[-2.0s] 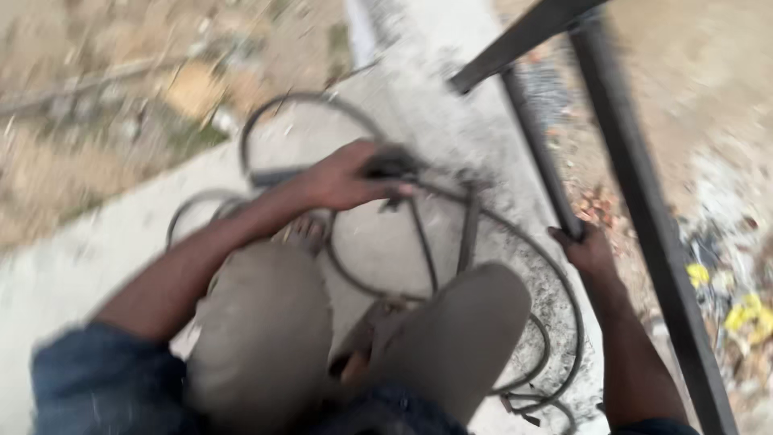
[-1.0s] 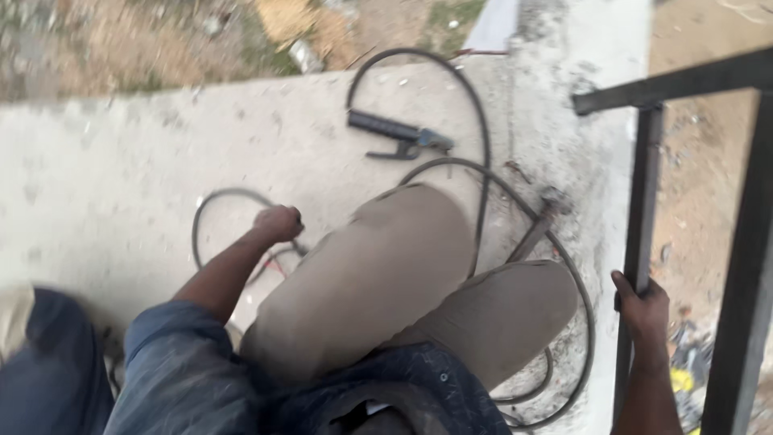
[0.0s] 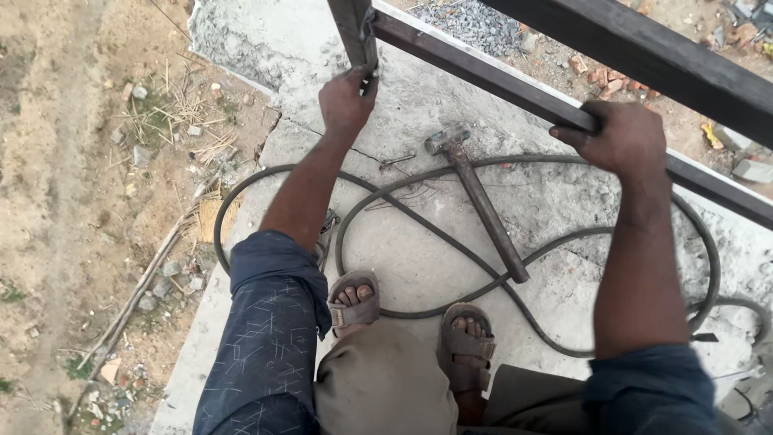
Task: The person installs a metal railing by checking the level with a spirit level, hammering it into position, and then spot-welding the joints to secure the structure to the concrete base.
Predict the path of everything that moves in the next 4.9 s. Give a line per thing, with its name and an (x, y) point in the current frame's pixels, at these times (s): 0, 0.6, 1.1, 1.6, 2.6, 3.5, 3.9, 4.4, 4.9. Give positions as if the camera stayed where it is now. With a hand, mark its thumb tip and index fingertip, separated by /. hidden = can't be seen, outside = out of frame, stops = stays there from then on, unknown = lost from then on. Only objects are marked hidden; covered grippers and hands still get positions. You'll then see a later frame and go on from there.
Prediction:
metal-handled hammer: (479, 199) (472, 190) (392, 135) (400, 139) (423, 159) (399, 126) (406, 129) (410, 122) (415, 153)
left hand: (375, 77)/(370, 71) (377, 82)/(372, 76) (378, 83)/(374, 75) (376, 80)/(374, 73) (353, 77)/(347, 74) (366, 83)/(360, 79) (367, 81)/(362, 77) (366, 86)/(362, 81) (367, 80)/(360, 79)
right hand: (549, 142)/(576, 128) (467, 206)/(486, 193) (387, 155)/(392, 154) (389, 162)/(392, 162) (420, 184)/(427, 173) (400, 146)/(414, 128) (404, 147)/(417, 130) (415, 140)/(431, 118) (415, 172)/(416, 168)

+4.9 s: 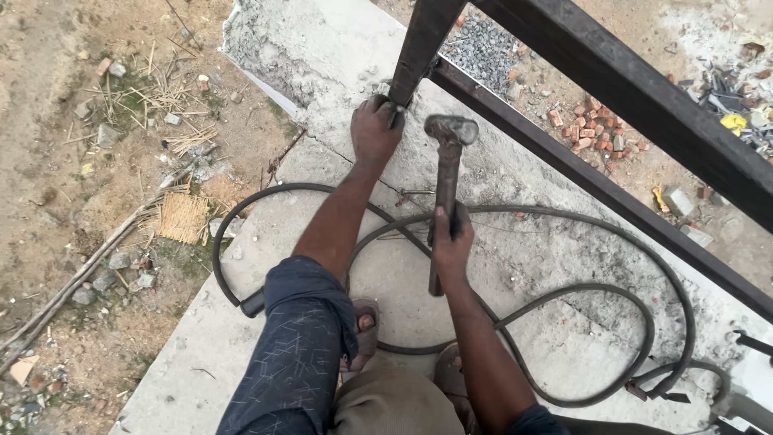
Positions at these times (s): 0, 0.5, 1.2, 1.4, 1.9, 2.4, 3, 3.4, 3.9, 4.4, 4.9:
metal-handled hammer: (446, 193) (445, 203) (433, 179) (424, 175) (436, 177) (445, 159) (460, 147) (459, 161) (459, 149) (477, 144) (464, 153)
left hand: (401, 113)/(394, 111) (403, 112)/(397, 107) (408, 114)/(401, 109) (406, 117)/(399, 112) (410, 108)/(398, 106) (416, 101)/(388, 75) (417, 102)/(387, 74) (414, 103)/(384, 74) (413, 103)/(388, 78) (412, 102)/(387, 75) (389, 115)/(386, 80)
right hand: (441, 211)/(439, 207) (439, 219)/(440, 215) (428, 198)/(440, 185) (419, 190)/(435, 178) (426, 198)/(440, 185) (437, 169)/(438, 166) (460, 149)/(464, 149) (457, 156)/(463, 152) (461, 147)/(463, 144) (477, 139)/(480, 137) (463, 155)/(467, 151)

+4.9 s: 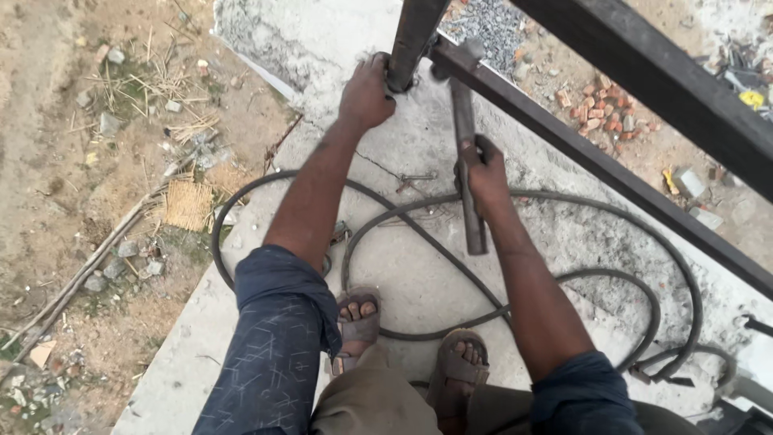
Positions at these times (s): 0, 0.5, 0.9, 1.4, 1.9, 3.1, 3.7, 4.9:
metal-handled hammer: (465, 135) (441, 153) (446, 168) (429, 182) (467, 135) (458, 152) (456, 165) (482, 181)
welding electrode holder: (335, 239) (335, 239) (335, 239) (335, 239) (335, 239) (335, 239) (335, 239) (305, 263)
short metal pin: hidden hidden hidden hidden hidden (291, 127) (312, 149) hidden
left hand: (387, 97)/(383, 60) (377, 106)/(387, 62) (371, 108)/(384, 63) (318, 116)/(341, 86) (323, 127)/(328, 106) (277, 141)/(273, 125) (322, 150)/(321, 139) (333, 264)/(326, 228)
right hand: (464, 138)/(468, 133) (441, 159)/(446, 151) (441, 182)/(450, 170) (419, 186)/(422, 182) (463, 155)/(478, 156) (455, 169)/(464, 162) (432, 187)/(427, 180) (466, 190)/(465, 174)

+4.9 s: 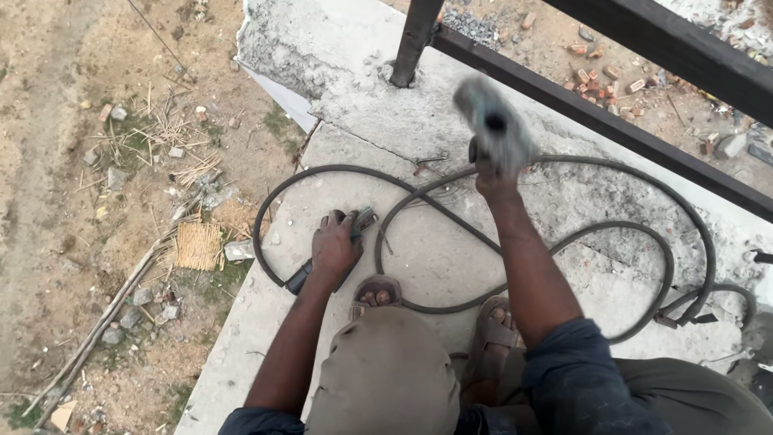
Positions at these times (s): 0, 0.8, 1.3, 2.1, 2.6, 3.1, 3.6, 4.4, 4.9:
metal-handled hammer: (493, 139) (445, 121) (524, 171) (459, 141) (426, 148) (442, 145) (392, 151) (439, 149) (417, 148)
welding electrode holder: (338, 244) (324, 225) (322, 217) (319, 211) (336, 228) (337, 227) (327, 217) (330, 220) (331, 222)
left hand: (363, 242)/(354, 210) (344, 226)/(326, 212) (340, 221)/(320, 209) (338, 213)/(318, 202) (354, 225)/(335, 217) (354, 226)/(333, 217) (346, 217)/(325, 205) (347, 218)/(326, 208) (344, 222)/(323, 213)
right hand: (480, 147)/(476, 138) (453, 149)/(461, 151) (473, 178)/(461, 169) (451, 165)/(455, 150) (439, 154)/(452, 131) (437, 171)/(436, 175) (390, 163)/(390, 168) (431, 167)/(428, 166) (406, 155)/(406, 165)

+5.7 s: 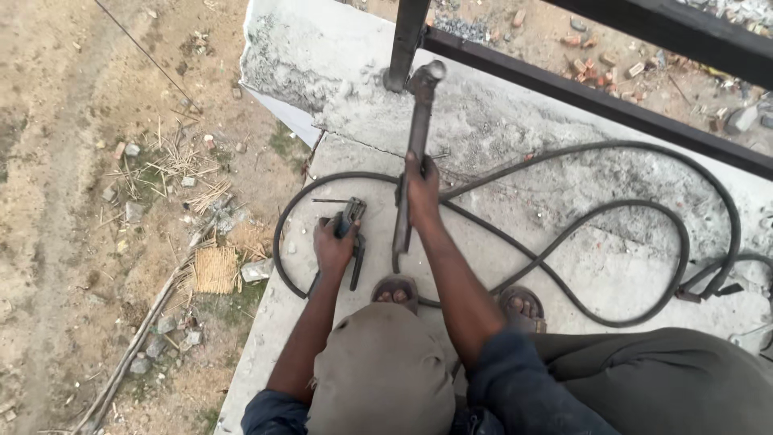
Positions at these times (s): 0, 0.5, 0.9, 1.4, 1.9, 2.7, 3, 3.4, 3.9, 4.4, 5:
metal-handled hammer: (417, 145) (420, 136) (484, 170) (482, 222) stops
welding electrode holder: (343, 226) (348, 229) (356, 239) (459, 206) (488, 211) hidden hidden hidden hidden hidden hidden
left hand: (359, 222)/(337, 214) (361, 226)/(340, 218) (371, 246)/(333, 224) (406, 239)/(382, 207) (405, 243)/(376, 216) unknown
right hand: (411, 153)/(410, 159) (410, 136)/(411, 147) (480, 194)/(489, 183) (534, 225)/(528, 206) (582, 206)/(578, 183) outside outside unknown

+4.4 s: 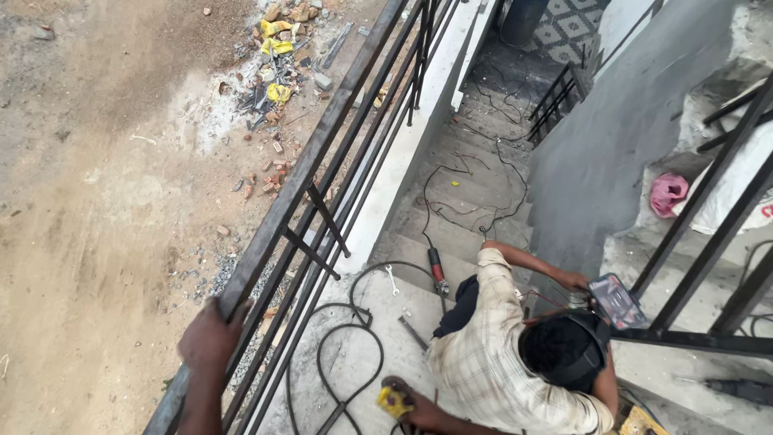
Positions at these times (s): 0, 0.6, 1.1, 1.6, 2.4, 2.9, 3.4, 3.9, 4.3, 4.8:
yellow spirit level: (394, 400) (466, 412) outside outside outside outside outside outside outside outside
left hand: (252, 303)/(217, 305) (237, 318)/(205, 337) outside outside outside outside unknown
right hand: (386, 405)/(383, 387) (467, 416)/(461, 383) (457, 432)/(445, 408) outside/(398, 431) outside outside outside outside outside outside

